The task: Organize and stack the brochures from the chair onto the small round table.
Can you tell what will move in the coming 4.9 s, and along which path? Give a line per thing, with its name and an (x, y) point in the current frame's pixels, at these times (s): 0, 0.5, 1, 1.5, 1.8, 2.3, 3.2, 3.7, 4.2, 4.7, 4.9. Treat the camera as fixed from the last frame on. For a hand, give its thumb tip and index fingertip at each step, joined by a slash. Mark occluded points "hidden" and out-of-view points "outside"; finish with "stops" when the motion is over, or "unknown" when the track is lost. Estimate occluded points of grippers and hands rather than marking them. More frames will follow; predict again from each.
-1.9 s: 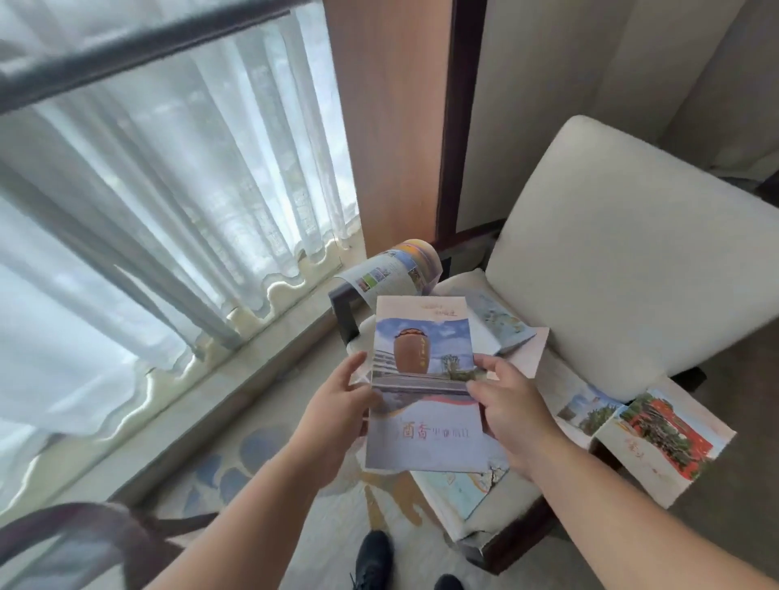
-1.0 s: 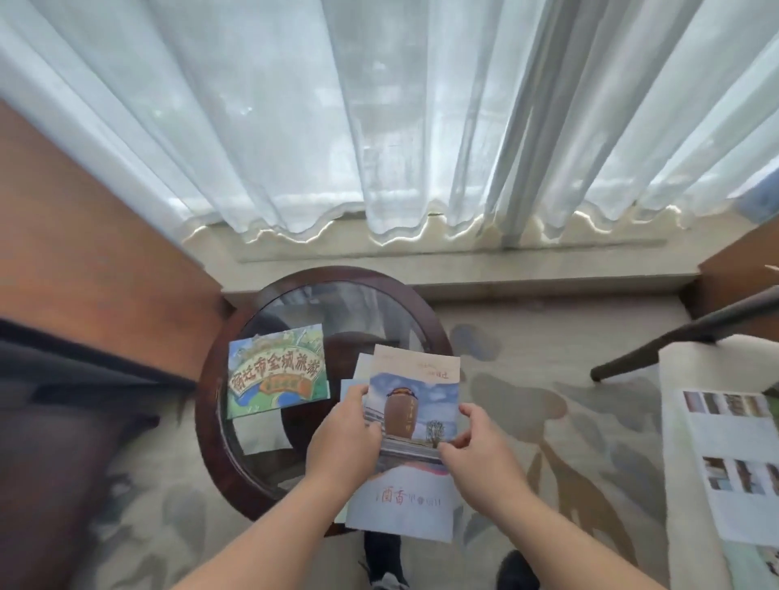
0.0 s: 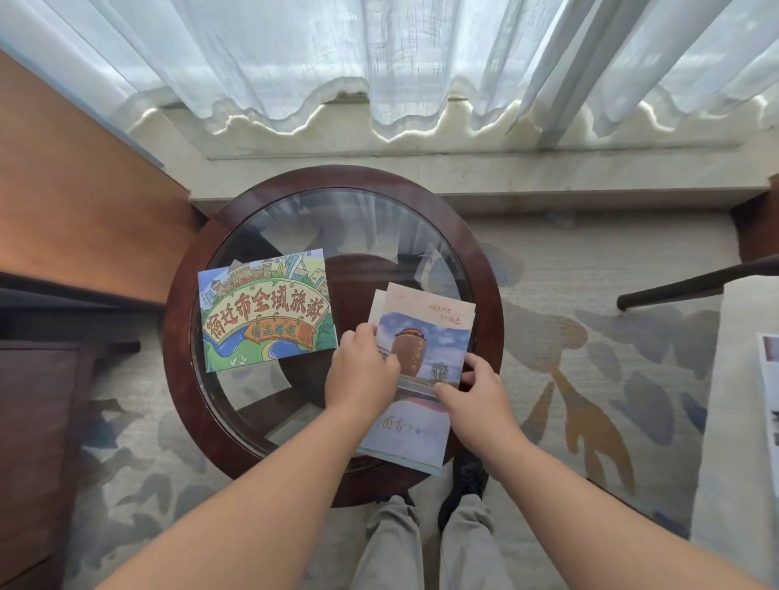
left hand: (389, 349)/(379, 335) (385, 355)/(377, 351) (409, 356)/(396, 306) (433, 345)/(417, 298) (430, 397)/(409, 339) (433, 406)/(414, 340) outside outside outside outside outside
right hand: (438, 378)/(453, 351) (432, 377)/(432, 362) (427, 381)/(442, 310) (433, 390)/(434, 300) (431, 390)/(432, 299) (432, 419)/(431, 324) outside outside outside outside outside

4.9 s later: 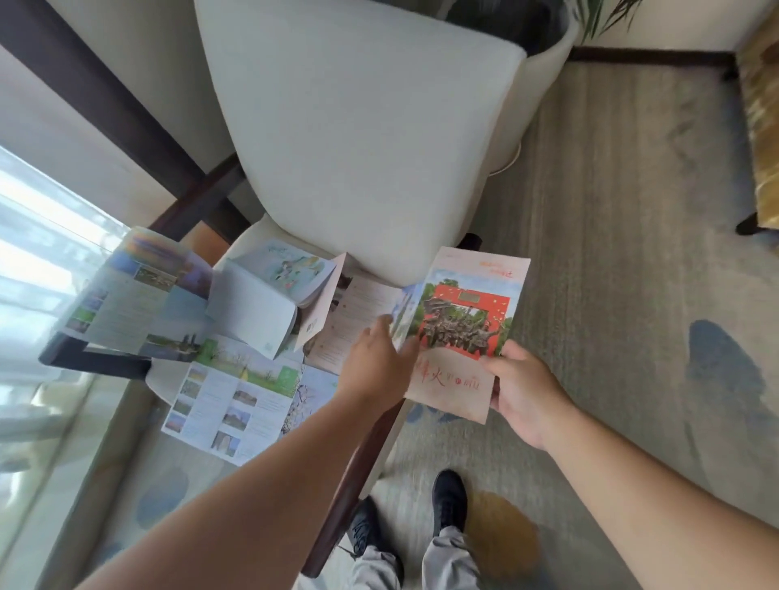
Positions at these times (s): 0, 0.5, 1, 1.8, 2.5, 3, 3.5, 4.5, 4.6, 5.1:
pink brochure with red monument cover: (463, 333) (473, 322) (429, 315) (403, 313) outside outside outside outside outside outside
left hand: (413, 331)/(392, 313) (431, 315)/(439, 326) (393, 313)/(407, 311) (355, 312)/(372, 287) outside outside outside outside outside outside
right hand: (478, 358)/(471, 356) (483, 319)/(465, 318) (443, 304)/(413, 305) (417, 294)/(407, 270) outside outside outside outside outside outside

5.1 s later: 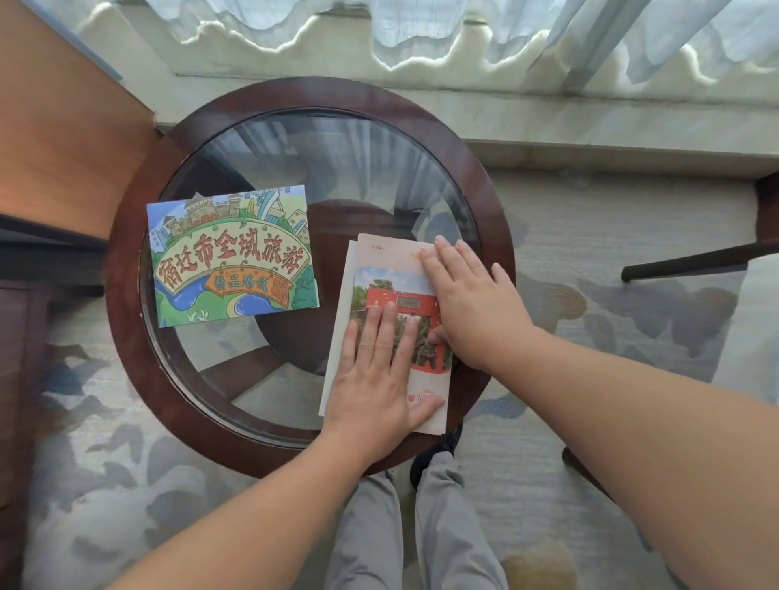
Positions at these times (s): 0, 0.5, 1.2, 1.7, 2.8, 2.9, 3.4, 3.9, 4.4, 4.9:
brochure with blossom tree cover: (777, 417) (777, 417) (777, 417) (777, 417) (777, 487) outside outside outside outside outside
left hand: (437, 389)/(407, 315) (433, 378)/(413, 303) outside outside outside outside outside outside outside outside
right hand: (432, 324)/(428, 239) (424, 359)/(420, 278) outside outside outside outside outside outside outside outside

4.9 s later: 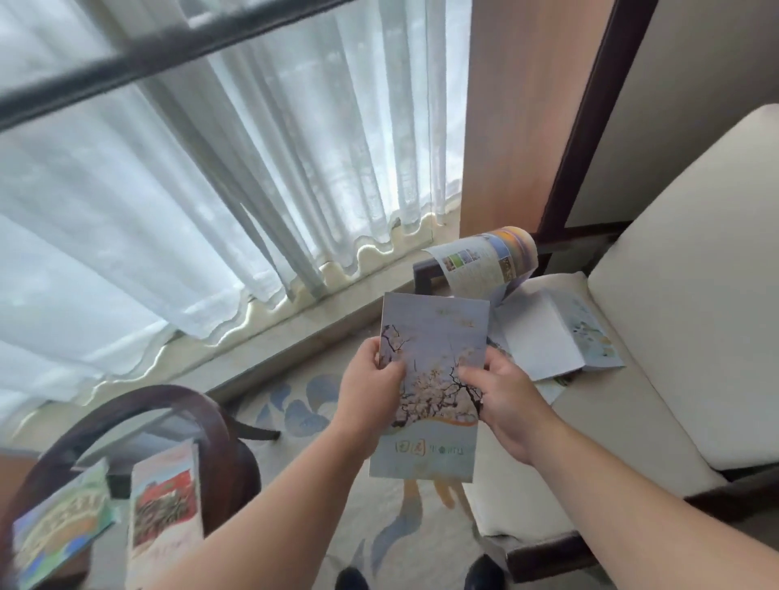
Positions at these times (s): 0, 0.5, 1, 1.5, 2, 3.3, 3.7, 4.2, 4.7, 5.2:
brochure with blossom tree cover: (430, 387) (193, 446) (113, 507) (69, 522) (150, 518) (164, 498) stops
left hand: (404, 363)/(407, 347) (173, 419)/(167, 396) (64, 479)/(75, 469) (49, 493)/(57, 489) (118, 518)/(116, 501) (178, 477)/(167, 456) (182, 520)/(168, 493) (199, 527)/(173, 498) (246, 473)/(249, 435) (444, 414)/(442, 378)
right hand: (455, 364)/(446, 345) (186, 428)/(166, 424) (121, 477)/(139, 459) (30, 538)/(71, 499) (159, 497)/(168, 483) (185, 519)/(175, 456) (187, 514)/(172, 454) (193, 526)/(172, 466) (244, 467)/(254, 426) (479, 420)/(485, 392)

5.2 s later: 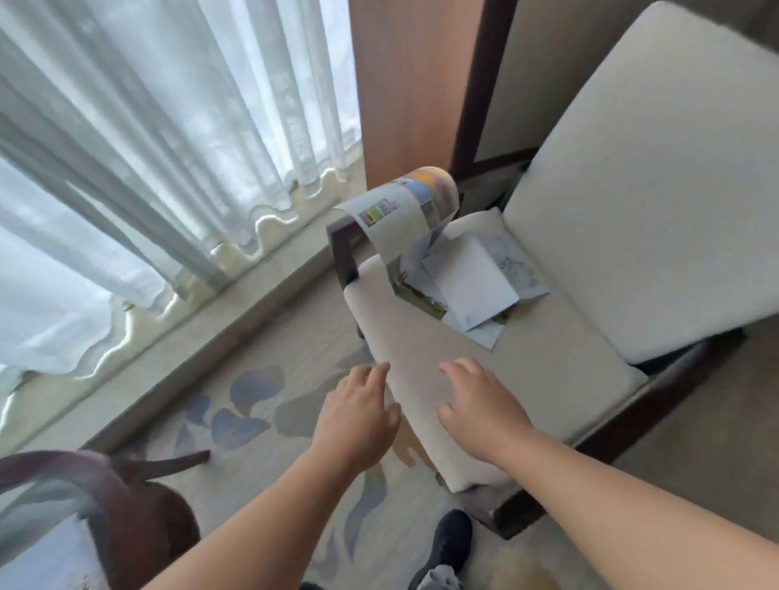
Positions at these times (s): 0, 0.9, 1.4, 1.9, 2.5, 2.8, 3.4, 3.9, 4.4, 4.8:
white booklet with pastel illustration: (483, 276) (483, 276) (479, 262) (444, 305) (143, 517) outside outside stops
left hand: (399, 396)/(387, 354) (478, 298)/(474, 279) (490, 269)/(470, 266) (425, 301)/(428, 287) (85, 538)/(78, 529) outside outside (66, 571)/(21, 561) outside outside
right hand: (440, 392)/(438, 358) (490, 285)/(510, 279) (504, 276)/(503, 276) (455, 278)/(467, 268) (161, 480)/(162, 464) outside/(45, 566) outside/(52, 516) (93, 586)/(45, 542) outside/(41, 546) outside/(49, 569)

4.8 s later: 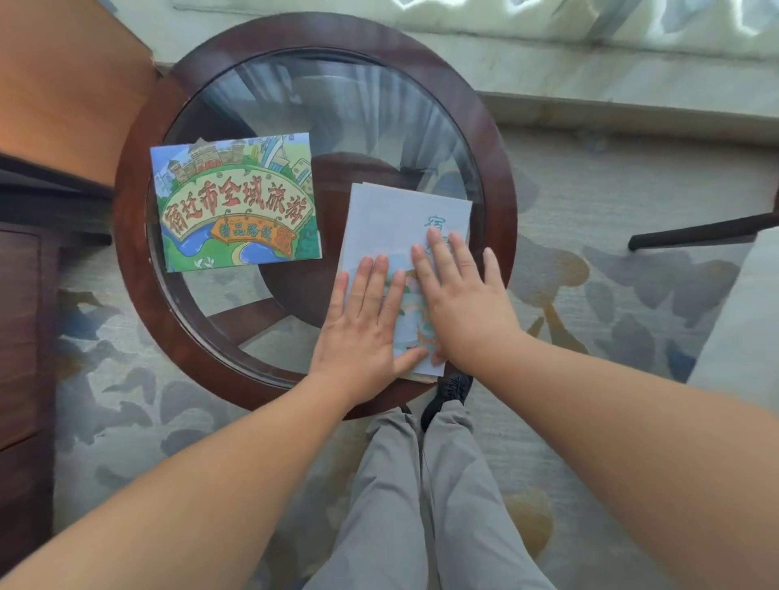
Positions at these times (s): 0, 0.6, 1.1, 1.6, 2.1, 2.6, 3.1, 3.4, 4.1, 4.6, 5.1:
brochure with colorful fields cover: outside outside outside outside outside outside outside outside outside (458, 306) (394, 301)
left hand: (424, 342)/(394, 271) (467, 301)/(466, 240) outside outside outside outside outside outside outside (418, 273)/(428, 230) (361, 266)/(337, 220)
right hand: (427, 351)/(422, 237) (488, 333)/(522, 256) outside outside outside outside outside outside outside (543, 311)/(534, 293) (431, 281)/(450, 249)

